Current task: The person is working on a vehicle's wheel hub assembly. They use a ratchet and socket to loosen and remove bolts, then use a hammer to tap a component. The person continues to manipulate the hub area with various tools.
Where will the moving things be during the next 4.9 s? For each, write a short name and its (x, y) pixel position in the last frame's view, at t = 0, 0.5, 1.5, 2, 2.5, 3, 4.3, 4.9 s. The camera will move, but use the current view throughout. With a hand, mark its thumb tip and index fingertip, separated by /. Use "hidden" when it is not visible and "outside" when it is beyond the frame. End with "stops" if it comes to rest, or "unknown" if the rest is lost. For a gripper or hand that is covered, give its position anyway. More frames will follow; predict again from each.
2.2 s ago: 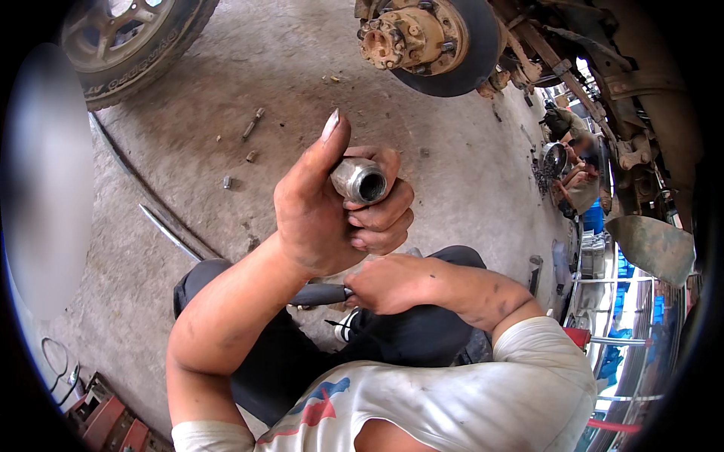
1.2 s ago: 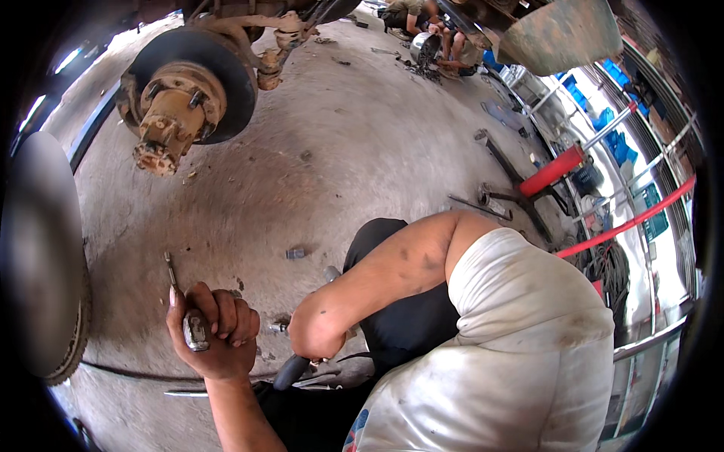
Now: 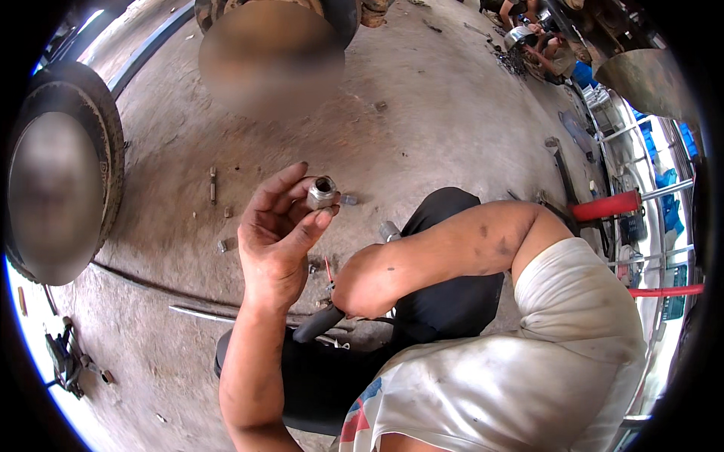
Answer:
silver hex lug nut: (322, 192) (320, 206) (332, 207) (321, 212) (309, 219) (308, 215) (307, 206) (294, 207)
left hand: (323, 216)/(304, 173) (332, 227)/(314, 190) (339, 236)/(322, 190) (330, 243)/(308, 188) (335, 240)/(292, 202) (334, 234)/(295, 198) (331, 220)/(294, 193) (325, 215)/(286, 198)

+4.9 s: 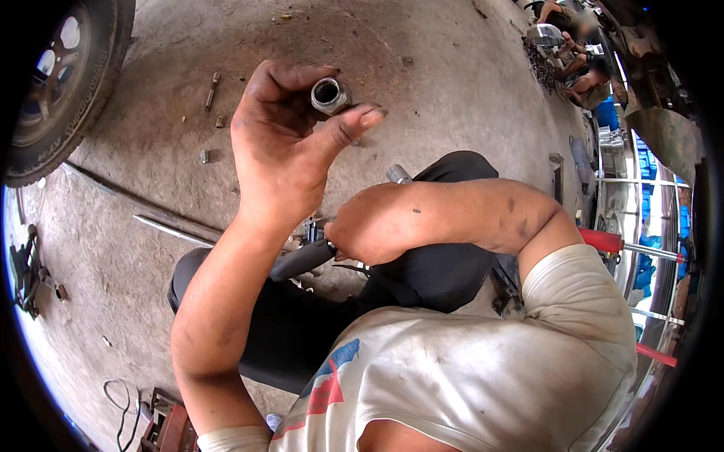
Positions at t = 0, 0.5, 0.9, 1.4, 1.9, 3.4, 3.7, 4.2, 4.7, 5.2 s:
silver hex lug nut: (330, 96) (319, 87) (326, 89) (335, 76) hidden hidden (251, 150) (243, 170) (238, 240) (249, 322)
black-handled ratchet with socket: (328, 249) (329, 248) (332, 248) (337, 226) hidden (331, 180) stops
left hand: (365, 116)/(324, 84) (359, 103)/(317, 79) (364, 103)/(325, 81) (357, 78)/(345, 69) (327, 64)/(323, 60) (293, 147)/(280, 144) (262, 156)/(248, 145) (252, 176)/(241, 166) (247, 237)/(236, 240) (252, 316)/(248, 319)
right hand: (351, 256)/(361, 243) (350, 257)/(360, 243) (351, 257)/(361, 242) (351, 233)/(343, 223) (349, 153)/(345, 150) (322, 167)/(326, 159) (339, 153)/(360, 145) (324, 147)/(334, 138) (336, 176)/(344, 166) (299, 245)/(307, 231)

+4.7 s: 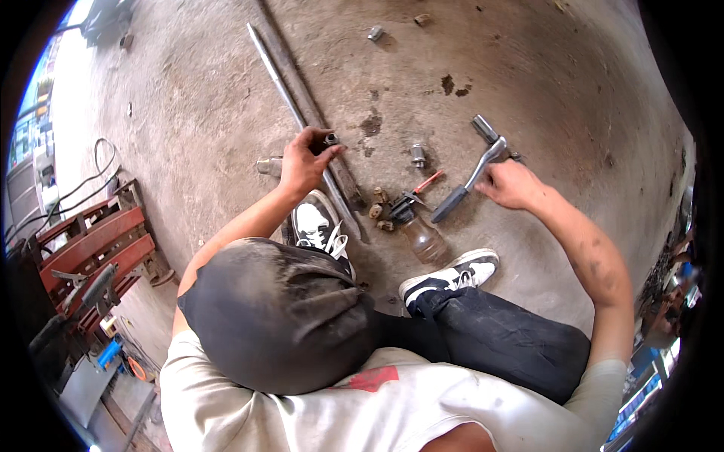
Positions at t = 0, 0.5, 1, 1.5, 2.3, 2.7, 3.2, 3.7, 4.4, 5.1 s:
silver hex lug nut: (328, 140) (263, 211) hidden hidden (359, 118) (363, 93) (359, 90) (359, 91) (364, 90) (365, 87)
small sledgehammer with black handle: (270, 166) (270, 166) (270, 166) (284, 154) (463, 72) (444, 91) (397, 76) (396, 68) (421, 54) (400, 59)
brass-coloured lug nut: (378, 192) (378, 192) (363, 202) (287, 255) stops
left hand: (340, 148)/(327, 138) (271, 209)/(266, 207) (270, 244)/(262, 242) (236, 242)/(228, 231) (365, 126)/(364, 109) (363, 98)/(364, 83) stops
right hand: (477, 187)/(491, 185) (380, 208)/(400, 202) (356, 209)/(372, 210) (254, 168)/(255, 191) (464, 122)/(469, 115) (419, 137)/(422, 132) (375, 119)/(385, 118) (372, 115)/(382, 119) (366, 107)/(378, 111) (372, 106)/(382, 114)

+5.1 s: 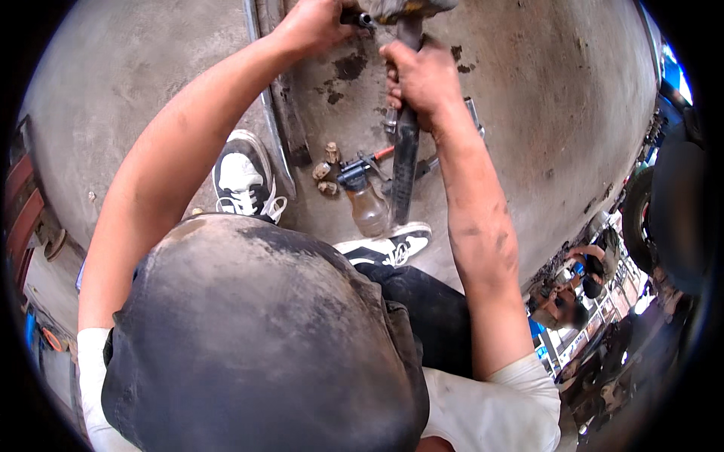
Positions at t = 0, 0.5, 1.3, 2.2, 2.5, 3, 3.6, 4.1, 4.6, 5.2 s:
small sledgehammer with black handle: (412, 6) (422, 10) (421, 19) outside outside (413, 1) (419, 7) (407, 1) (409, 9) (452, 1)
left hand: (358, 30)/(356, 11) (359, 30)/(357, 13) (357, 19)/outside (357, 20)/(364, 3) (357, 19)/(365, 3) (355, 20)/(370, 1) (356, 18)/outside stops
right hand: (381, 52)/(392, 67) (384, 53)/(392, 67) (389, 63)/(393, 80) (402, 26)/(412, 45) (374, 42)/(381, 57) (381, 40)/(387, 52) (384, 49)/(394, 63) (374, 42)/(383, 56) (378, 52)/(384, 66) (398, 42)/(405, 56)

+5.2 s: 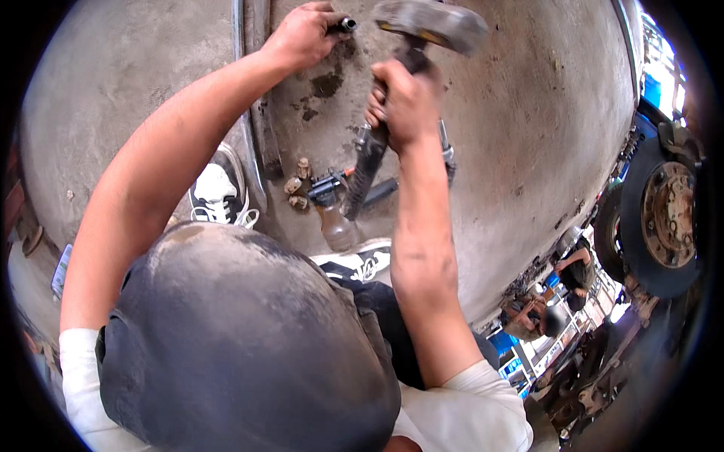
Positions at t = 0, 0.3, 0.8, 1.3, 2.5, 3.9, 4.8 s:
silver hex lug nut: (343, 25) (336, 28) (337, 28) (371, 44) (476, 196) (431, 204) hidden
small sledgehammer with black handle: (430, 24) (382, 27) (385, 29) (422, 61) (401, 58) stops
left hand: (337, 33)/(347, 15) (337, 34)/(347, 15) (336, 33)/(350, 16) (372, 63)/(380, 41) (458, 242)/(519, 147) (410, 245)/(460, 192) unknown
right hand: (375, 62)/(379, 76) (348, 62)/(356, 74) (347, 64)/(351, 74) (426, 96)/(440, 88) (478, 326)/(568, 232) (457, 268)/(505, 222) (433, 274)/(447, 253)

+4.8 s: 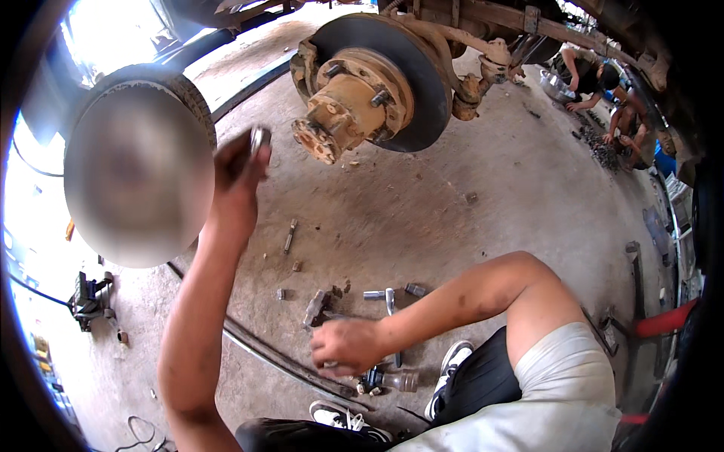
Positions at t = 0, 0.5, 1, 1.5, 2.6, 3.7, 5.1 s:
silver hex lug nut: (259, 140) (300, 82) stops
left hand: (269, 151)/(259, 140) (308, 88)/(291, 83) (311, 85)/(298, 81) (310, 85)/(298, 84) (313, 87)/(295, 80) (310, 89)/(292, 79) (308, 89)/(289, 77)
right hand: (328, 373)/(326, 364) (353, 411)/(348, 405) (354, 408)/(349, 400) (354, 407)/(349, 399) (357, 399)/(350, 394) stops

